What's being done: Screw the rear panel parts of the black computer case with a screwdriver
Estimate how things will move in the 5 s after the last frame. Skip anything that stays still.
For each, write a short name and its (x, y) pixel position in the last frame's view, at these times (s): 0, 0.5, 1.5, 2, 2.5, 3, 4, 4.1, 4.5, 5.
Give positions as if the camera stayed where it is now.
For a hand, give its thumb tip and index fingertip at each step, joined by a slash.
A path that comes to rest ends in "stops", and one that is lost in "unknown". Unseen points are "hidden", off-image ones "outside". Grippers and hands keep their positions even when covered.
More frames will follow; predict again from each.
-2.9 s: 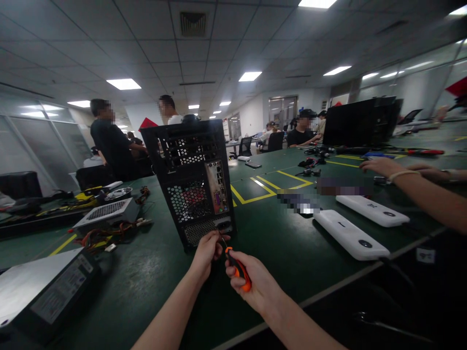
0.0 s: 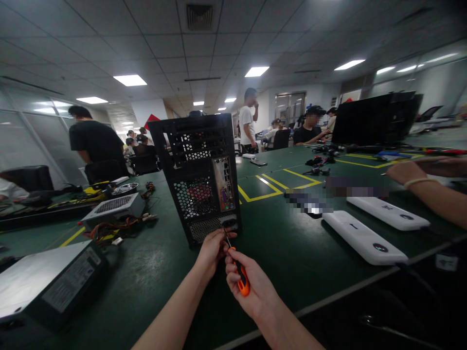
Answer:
orange and black screwdriver: (237, 263) (236, 264) (235, 267) (232, 268) (233, 265) (232, 261) (234, 262) (232, 264) (228, 268) (234, 259)
right hand: (231, 250)/(230, 249) (230, 250)/(229, 251) (231, 252)/(225, 254) (229, 252)/(227, 255) (232, 252)/(223, 254) (230, 286)/(232, 246) (236, 290)/(229, 273) (235, 296)/(224, 274) (228, 302)/(224, 284) (234, 273)/(226, 269)

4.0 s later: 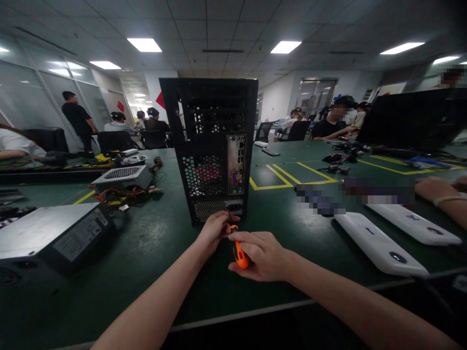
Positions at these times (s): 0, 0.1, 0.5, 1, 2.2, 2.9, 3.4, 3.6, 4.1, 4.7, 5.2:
right hand: (237, 272)/(231, 255) (235, 277)/(226, 255) (227, 281)/(225, 264) (236, 255)/(229, 250) (236, 256)/(237, 247) (237, 256)/(232, 246) (240, 260)/(233, 250) (238, 260)/(235, 250) (236, 255)/(234, 245) (239, 251)/(234, 240) (240, 247)/(234, 240)

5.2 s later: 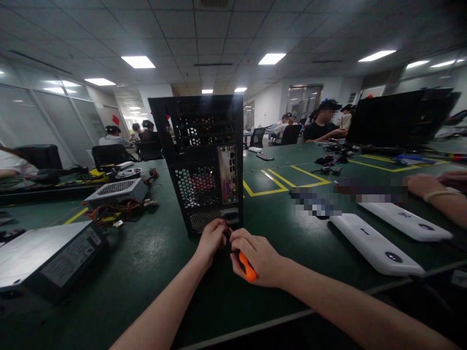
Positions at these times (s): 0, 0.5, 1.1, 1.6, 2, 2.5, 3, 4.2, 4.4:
orange and black screwdriver: (240, 255) (239, 254) (243, 257) (254, 250) (255, 252) (258, 252) stops
right hand: (236, 259)/(230, 252) (236, 262)/(229, 253) (236, 265)/(237, 259) (247, 252)/(246, 250) (246, 266)/(247, 253) (250, 261)/(249, 253) (250, 260)/(249, 252) (255, 256)/(250, 244) (254, 261)/(253, 254)

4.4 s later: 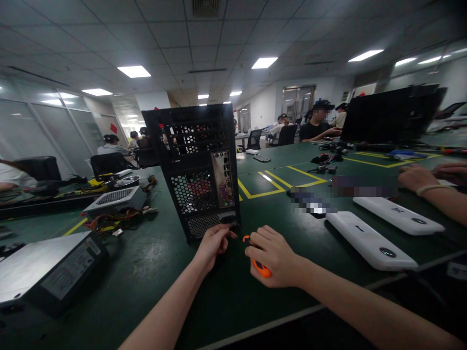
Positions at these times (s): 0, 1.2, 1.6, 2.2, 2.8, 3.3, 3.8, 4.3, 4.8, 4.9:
left hand: (229, 227)/(234, 225) (229, 227)/(234, 225) (229, 228)/(233, 226) (229, 227)/(233, 225) (229, 227)/(233, 226) (228, 227)/(233, 226) (228, 228)/(233, 226) (221, 229)/(226, 230) (223, 241)/(223, 238) (224, 243)/(224, 239)
right hand: (251, 263)/(250, 257) (252, 257)/(249, 248) (252, 256)/(248, 246) (253, 261)/(251, 257) (249, 262)/(248, 251) (249, 258)/(248, 249) (248, 264)/(246, 252) (263, 258)/(249, 249) (257, 252)/(249, 242) (256, 246)/(253, 240)

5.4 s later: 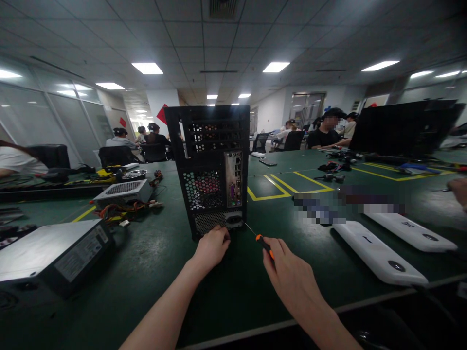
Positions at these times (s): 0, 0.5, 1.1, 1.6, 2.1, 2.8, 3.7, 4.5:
orange and black screwdriver: (267, 248) (266, 249) (260, 247) (262, 243) (265, 243) (257, 250) (263, 244) (266, 243)
left hand: (228, 240)/(230, 241) (230, 241)/(230, 241) (231, 234)/(233, 229) stops
right hand: (268, 249)/(265, 242) (263, 247)/(259, 243) (258, 247)/(252, 240) (259, 242)/(258, 235) (262, 245)/(261, 236) (258, 257)/(248, 250) (267, 247)/(263, 235) (265, 249)/(262, 234)

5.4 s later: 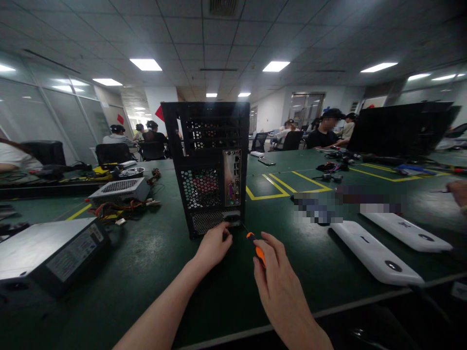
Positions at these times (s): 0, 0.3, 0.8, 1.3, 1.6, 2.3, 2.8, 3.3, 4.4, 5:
orange and black screwdriver: (257, 248) (258, 246) (260, 243) (265, 242) (260, 247) (260, 248) (258, 246) (257, 247) (258, 246) (260, 242)
right hand: (258, 257)/(253, 242) (256, 252)/(252, 240) (257, 248)/(255, 233) (265, 247)/(264, 238) (261, 255)/(258, 240) (258, 252)/(252, 249) (255, 249)/(255, 240) (256, 249)/(251, 240) (259, 251)/(253, 234) (255, 244)/(254, 236)

